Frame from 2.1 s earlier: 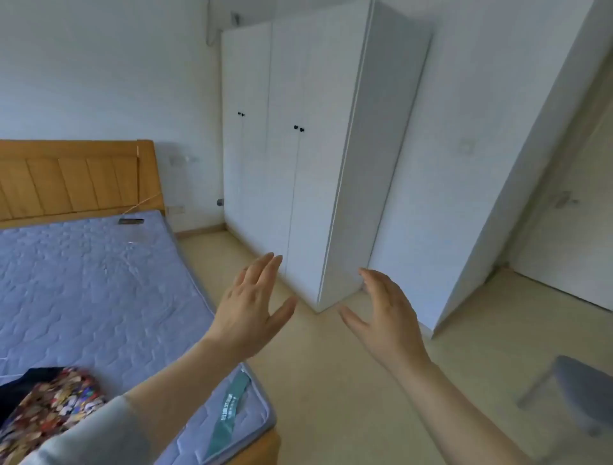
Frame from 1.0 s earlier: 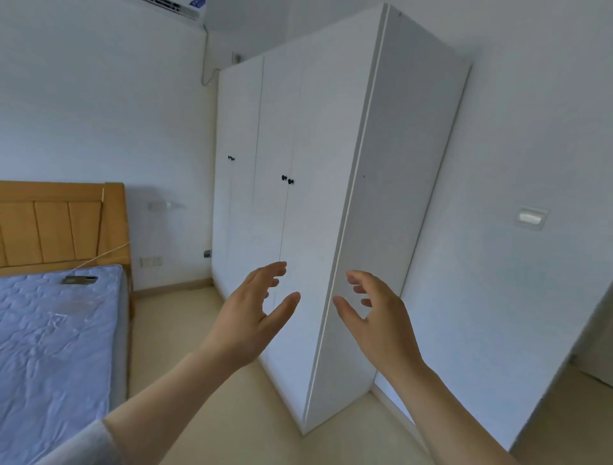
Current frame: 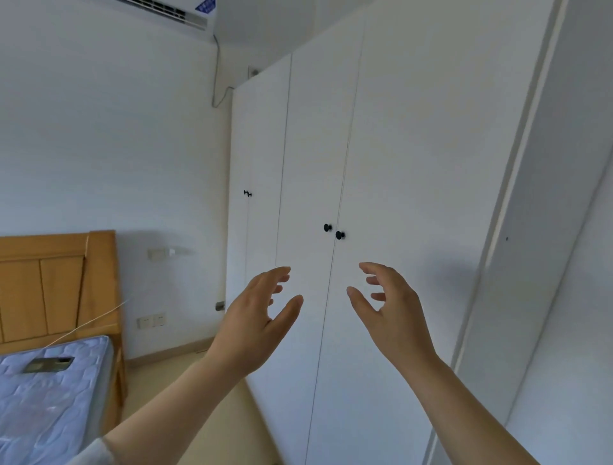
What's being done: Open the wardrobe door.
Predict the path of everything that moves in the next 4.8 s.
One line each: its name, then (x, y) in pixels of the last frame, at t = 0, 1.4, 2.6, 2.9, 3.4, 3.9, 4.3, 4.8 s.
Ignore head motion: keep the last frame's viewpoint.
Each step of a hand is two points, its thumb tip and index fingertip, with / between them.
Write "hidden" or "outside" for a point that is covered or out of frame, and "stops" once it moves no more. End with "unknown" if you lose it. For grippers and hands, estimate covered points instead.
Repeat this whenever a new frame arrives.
white wardrobe door with black knob: (414, 249) (414, 249) (398, 240) (385, 234) (368, 228) (368, 239) (365, 242) (336, 264)
left hand: (297, 297)/(291, 267) (306, 223)/(312, 214) (313, 230)/(324, 216) (310, 224)/(322, 213) (304, 202)/(303, 196) (302, 205)/(306, 200) (300, 228)/(306, 225) (296, 264)/(297, 258)
right hand: (351, 289)/(359, 265) (327, 228)/(335, 219) (320, 237)/(326, 230) (309, 240)/(313, 234) (303, 241)/(318, 229) (311, 257)/(332, 244) (294, 259)/(318, 244) (268, 290)/(283, 269)

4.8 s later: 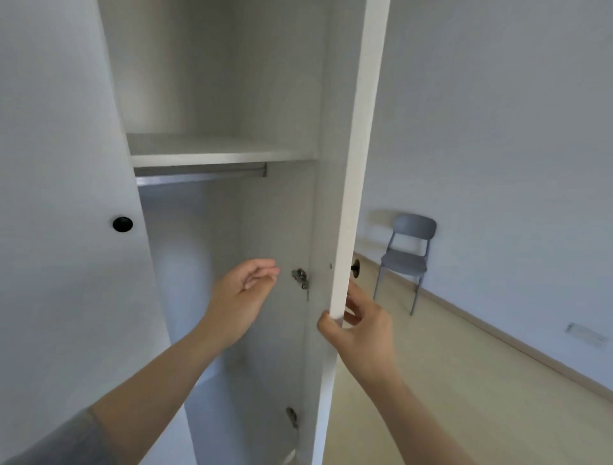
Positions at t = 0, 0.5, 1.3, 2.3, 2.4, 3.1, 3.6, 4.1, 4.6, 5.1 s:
white wardrobe door with black knob: (337, 225) (393, 236) (363, 183) stops
white wardrobe door with black knob: (67, 240) (67, 240) (67, 240) outside outside (33, 250) outside outside outside outside
left hand: (270, 276)/(277, 264) (337, 284)/(342, 271) (304, 280)/(314, 271) (140, 227)/(133, 219) (147, 224)/(139, 220) (141, 261)/(111, 279) (81, 320)/(31, 349) outside unknown
right hand: (326, 318)/(320, 278) (437, 303)/(462, 320) (379, 293)/(373, 282) (243, 264)/(233, 254) (249, 258)/(238, 247) (217, 273)/(207, 266) (125, 409)/(87, 420) outside unknown

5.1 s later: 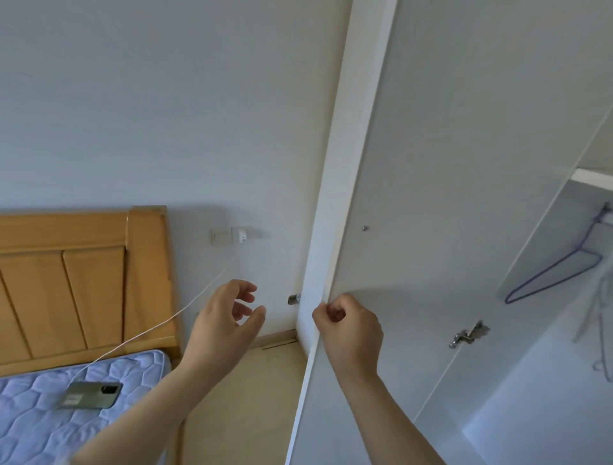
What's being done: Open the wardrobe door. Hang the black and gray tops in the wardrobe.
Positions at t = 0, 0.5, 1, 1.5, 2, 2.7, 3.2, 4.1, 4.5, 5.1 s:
left hand: (261, 307)/(256, 291) (290, 324)/(287, 307) (518, 411)/(517, 386) outside unknown
right hand: (322, 307)/(331, 322) (353, 334)/(352, 339) (612, 445)/(607, 441) unknown

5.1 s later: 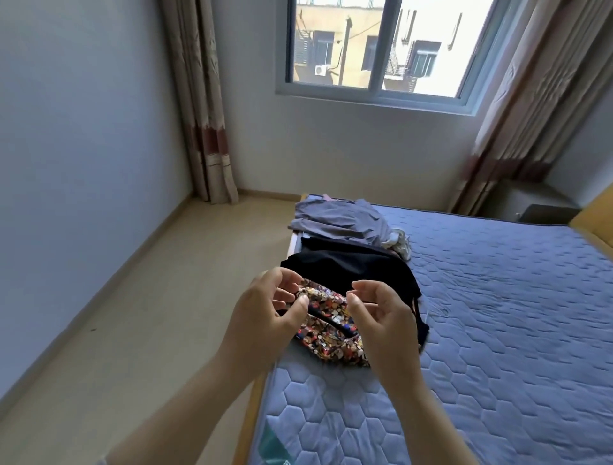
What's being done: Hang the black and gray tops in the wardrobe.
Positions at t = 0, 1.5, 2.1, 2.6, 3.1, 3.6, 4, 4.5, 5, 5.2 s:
black top with patterned sleeve on white hanger: (350, 292) (350, 292) (350, 292) (350, 292) (350, 292) (350, 292) (350, 292) (350, 292) (366, 309) (368, 311)
left hand: (304, 296)/(302, 284) (246, 200)/(247, 192) (284, 174)/(286, 169) (325, 171)/(328, 166) (353, 170)/(356, 165) (363, 193)/(367, 189) (372, 225)/(377, 222) (383, 258)/(387, 258) (395, 276)/(400, 276) (405, 279)/(410, 279)
right hand: (349, 294)/(350, 290) (282, 208)/(283, 203) (308, 191)/(309, 187) (348, 187)/(349, 184) (370, 188)/(371, 185) (375, 212)/(377, 210) (388, 250)/(390, 249) (406, 293)/(409, 296) (418, 320)/(427, 328) (418, 322)/(428, 329)

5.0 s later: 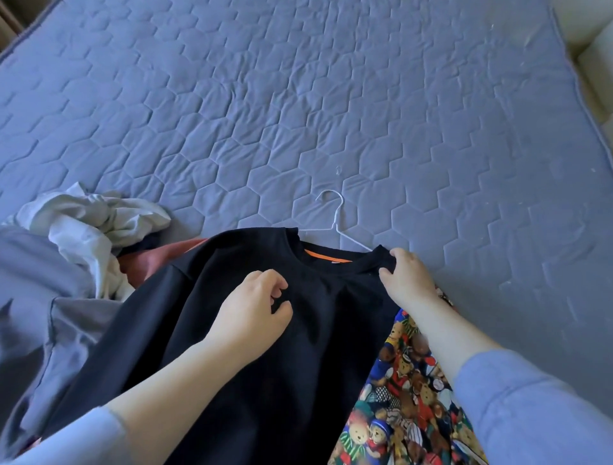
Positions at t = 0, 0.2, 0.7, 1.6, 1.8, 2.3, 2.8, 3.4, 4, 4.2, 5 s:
black top with patterned sleeve on white hanger: (297, 360) (296, 353) (291, 355) (287, 433) outside hidden hidden hidden hidden hidden hidden
left hand: (287, 301)/(288, 286) (288, 269)/(286, 251) (287, 246)/(279, 227) (262, 278)/(258, 262) (182, 332)/(171, 314) unknown
right hand: (385, 268)/(391, 252) (377, 267)/(386, 250) (376, 272)/(389, 267) (437, 365)/(454, 351) (573, 460)/outside unknown

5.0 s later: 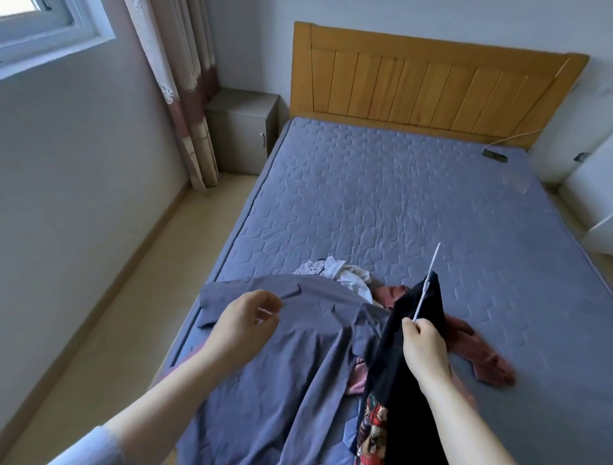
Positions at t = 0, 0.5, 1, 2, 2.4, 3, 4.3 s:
black top with patterned sleeve on white hanger: (407, 388) (374, 354) (380, 327) (365, 311) (363, 311) (363, 313) (373, 352)
gray top on purple hanger: (283, 369) (283, 369) (283, 369) (277, 330) (276, 336) (277, 337) (287, 352)
left hand: (270, 315)/(280, 308) (260, 293)/(266, 289) (280, 283)/(282, 281) (287, 270)/(284, 274) (291, 288)/(287, 288) (291, 277)/(286, 277) (304, 287)/(304, 286)
right hand: (406, 319)/(405, 337) (367, 302)/(364, 315) (355, 289)/(353, 302) (320, 300)/(320, 304) (320, 302)/(319, 305) (320, 304)/(319, 307) (361, 308)/(358, 323)

